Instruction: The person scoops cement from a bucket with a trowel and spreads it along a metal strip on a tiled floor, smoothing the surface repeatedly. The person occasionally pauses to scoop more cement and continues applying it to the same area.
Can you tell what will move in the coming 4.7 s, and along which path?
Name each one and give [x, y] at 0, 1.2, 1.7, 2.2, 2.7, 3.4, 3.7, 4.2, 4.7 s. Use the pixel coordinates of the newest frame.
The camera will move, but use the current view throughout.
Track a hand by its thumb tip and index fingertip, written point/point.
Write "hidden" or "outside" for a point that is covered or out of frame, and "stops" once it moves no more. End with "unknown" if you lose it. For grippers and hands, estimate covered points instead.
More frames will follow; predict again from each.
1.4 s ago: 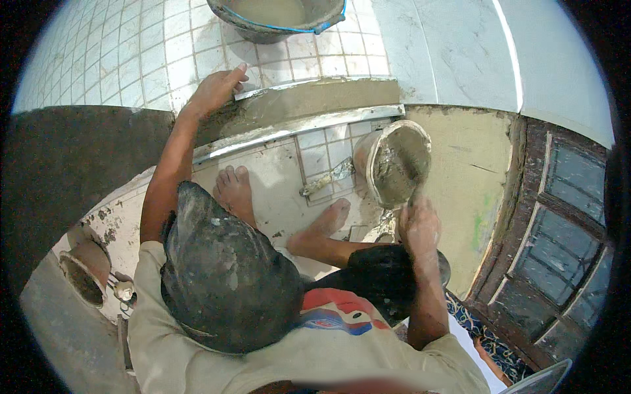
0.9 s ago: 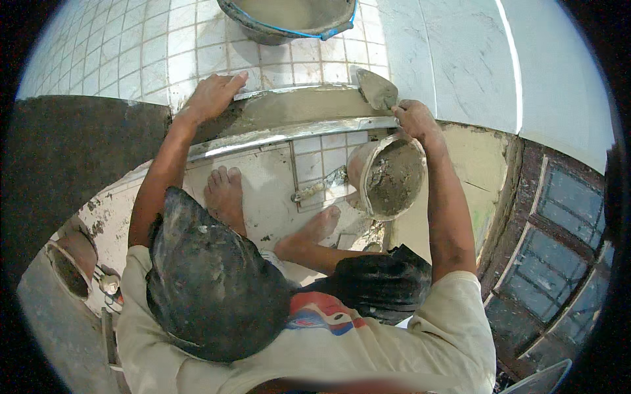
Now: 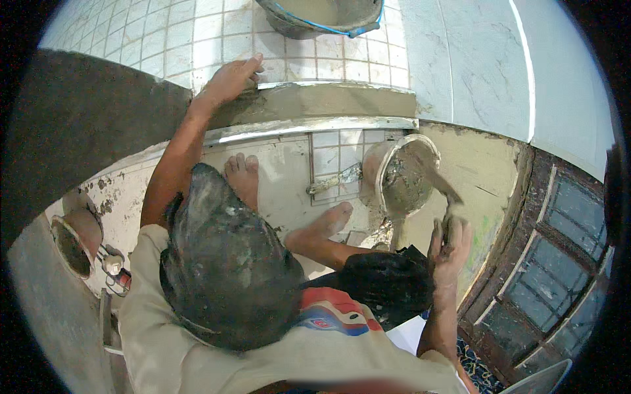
large trowel with wooden handle: [447, 194] [299, 104] [461, 163] [410, 193] [409, 192] [408, 191] [414, 202] [408, 197] [407, 197]
wide scraper with wooden handle: hidden hidden [146, 271] [146, 271] [150, 275] [142, 263] [132, 260] [133, 276] [133, 276]
chisel with red grip: hidden hidden hidden [199, 285] [199, 285] [199, 285] [199, 285] [204, 276] [168, 278]
left hand: [259, 62]/[256, 71] [253, 58]/[259, 69] [231, 152]/[235, 148] [207, 211]/[193, 195] [214, 255]/[206, 245] [167, 249]/[168, 250] [164, 251]/[169, 255] [206, 262]/[202, 264] [155, 267]/[150, 268]
right hand: [438, 222]/[446, 217] [294, 128]/[309, 132] [431, 199]/[441, 190] [420, 208]/[427, 203] [417, 199]/[420, 200] [411, 201]/[416, 199] [412, 197]/[414, 199] [412, 188]/[413, 192] [408, 191]/[410, 192]

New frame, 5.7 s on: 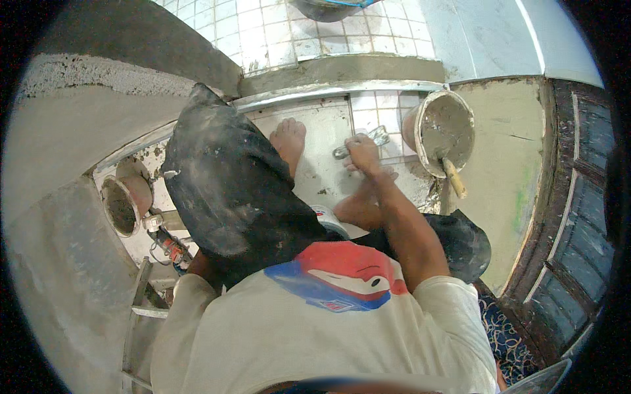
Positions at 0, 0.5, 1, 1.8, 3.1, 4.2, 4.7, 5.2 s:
narrow metal putty knife: [361, 144] [491, 171] [445, 252] [401, 205] hidden hidden hidden hidden
wide scraper with wooden handle: [172, 221] [172, 221] [172, 221] [172, 221] [172, 221] [193, 214] [174, 246] [124, 208]
left hand: [298, 129]/[296, 121] [285, 141]/[284, 131] [111, 178]/[116, 157] [62, 193]/[78, 169] [88, 194]/[100, 182] [208, 199]/[215, 198] [182, 244]/[191, 238] [146, 218]/[140, 214]
right hand: [347, 140]/[347, 141] [475, 130]/[470, 122] [443, 245]/[446, 240] [368, 202]/[370, 199] [392, 214]/[393, 213] [436, 74]/[470, 98] [364, 93]/[393, 95] [361, 97]/[389, 99]

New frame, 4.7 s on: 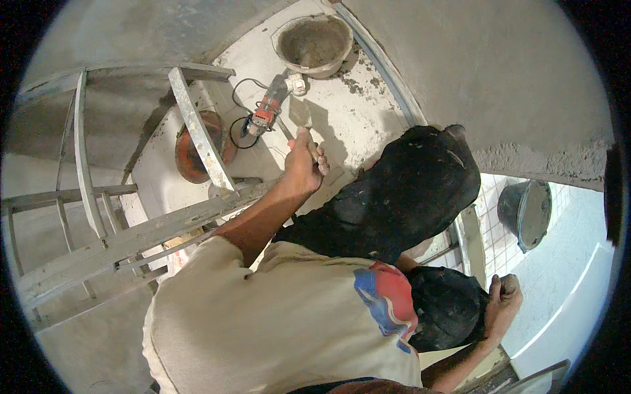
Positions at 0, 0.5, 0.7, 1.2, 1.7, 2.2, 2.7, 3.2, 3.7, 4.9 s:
large trowel with wooden handle: [431, 339] [431, 339] [431, 339] [429, 330] [428, 335] [464, 348] [508, 359] [557, 321] [544, 308] [562, 318]
pale cement bucket: [456, 327] [456, 327] [456, 327] [456, 327] [456, 327] [445, 320] [523, 338] [559, 311] [558, 311] [560, 305]
wide scraper with wooden handle: [304, 124] [307, 41] [305, 37] [305, 43] [305, 49] [305, 57] stops
left hand: [303, 131]/[313, 142] [295, 68]/[297, 59] [300, 55]/[305, 45] [329, 30]/[329, 24] [518, 217]/[528, 202] [423, 296]/[425, 294] [507, 309]/[522, 303] [537, 255]/[554, 245] [532, 258]/[551, 246] [531, 259]/[565, 227]
right hand: [498, 278]/[504, 294] [499, 279]/[500, 293] [499, 335]/[497, 341] [422, 326]/[418, 331] [403, 331]/[405, 334] [388, 322]/[390, 325] [489, 349]/[491, 348] [526, 316]/[529, 313] [510, 316]/[522, 309] [523, 301]/[525, 301]

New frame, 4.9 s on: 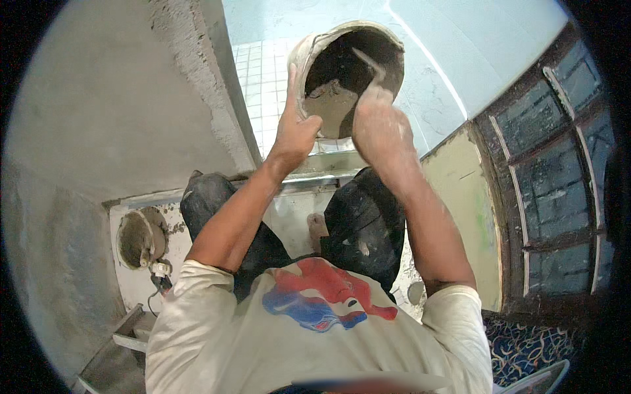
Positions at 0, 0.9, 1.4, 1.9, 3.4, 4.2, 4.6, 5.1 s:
large trowel with wooden handle: [374, 69] [364, 65] [368, 70] [365, 105] [333, 163] [130, 208] [134, 226] [147, 215]
pale cement bucket: [346, 81] [356, 74] [350, 73] [353, 81] [340, 119] [313, 198] [306, 204] [289, 206]
left hand: [316, 119]/[298, 75] [321, 115]/[314, 83] [317, 115]/[310, 85] [324, 123]/[304, 77] [291, 178]/[293, 149] [311, 212]/[308, 195] [305, 213]/[297, 193] [294, 217]/[280, 196]
right hand: [362, 125]/[367, 121] [363, 112]/[366, 103] [366, 124]/[368, 113] [375, 136]/[380, 131] [348, 187]/[328, 170] [145, 222]/[152, 205] [147, 215]/[143, 211] [164, 205]/[162, 204]

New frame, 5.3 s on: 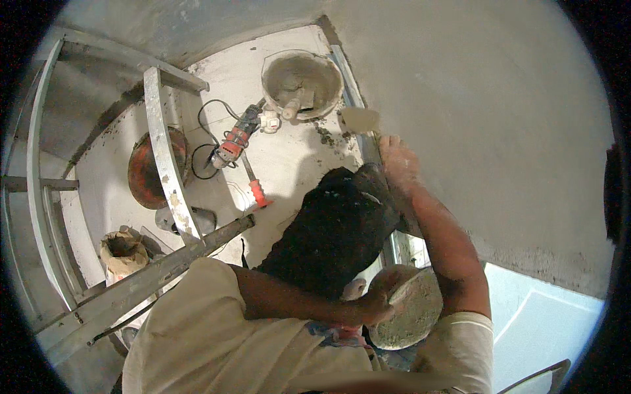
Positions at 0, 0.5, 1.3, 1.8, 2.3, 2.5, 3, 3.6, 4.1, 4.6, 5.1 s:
large trowel with wooden handle: [366, 124] [525, 275] [444, 168] [474, 190] [415, 293] [374, 310] [479, 275] [453, 240] [320, 206] [313, 191] [306, 187]
pale cement bucket: [402, 306] [417, 323] [390, 167] [424, 168] [447, 258] [452, 275] [447, 251] [445, 180] [304, 179] [294, 171] [294, 171]
left hand: [388, 312]/[398, 280] [362, 313]/[396, 269] [347, 87]/[349, 62] [495, 103]/[461, 81] [494, 252]/[496, 183] [477, 273]/[489, 193] [501, 243]/[499, 185] [449, 143]/[452, 116] [284, 163]/[284, 163] [284, 229]/[286, 217] [157, 203]/[165, 201]
right hand: [387, 152]/[388, 146] [491, 331]/[493, 307] [407, 220]/[406, 205] [418, 245]/[408, 234] [414, 292]/[410, 283] [388, 306]/[360, 307] [450, 308]/[456, 299] [452, 250]/[456, 215] [330, 206]/[336, 199] [345, 202]/[351, 188] [323, 196]/[330, 198]

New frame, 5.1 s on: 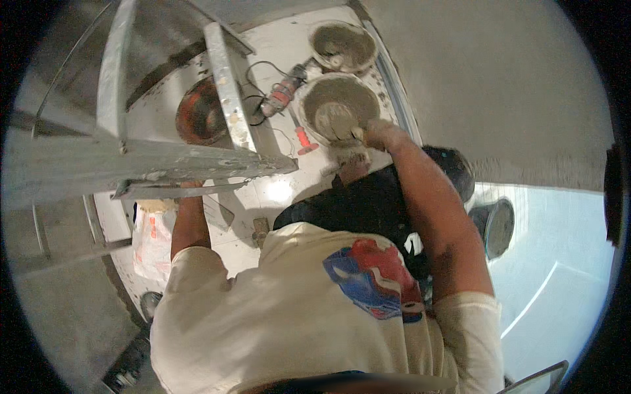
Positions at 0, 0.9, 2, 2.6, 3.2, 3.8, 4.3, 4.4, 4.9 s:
large trowel with wooden handle: [352, 130] [446, 149] [495, 226] [479, 222] [480, 218] [482, 219] [483, 223] [483, 222] [481, 211]
left hand: [203, 146]/[210, 147] [266, 225]/[263, 219] [495, 228]/[491, 227] [478, 206]/[477, 206] [482, 218]/[478, 207] [484, 213]/[481, 204] [487, 217]/[483, 211] [484, 218]/[480, 211] [480, 211]/[476, 205]
right hand: [368, 138]/[373, 142] [493, 215]/[492, 195] [482, 247]/[476, 249] [474, 254]/[472, 256] [470, 213]/[464, 215] [466, 214]/[461, 217] [477, 210]/[465, 207] [471, 211]/[462, 211] [456, 210]/[455, 210]

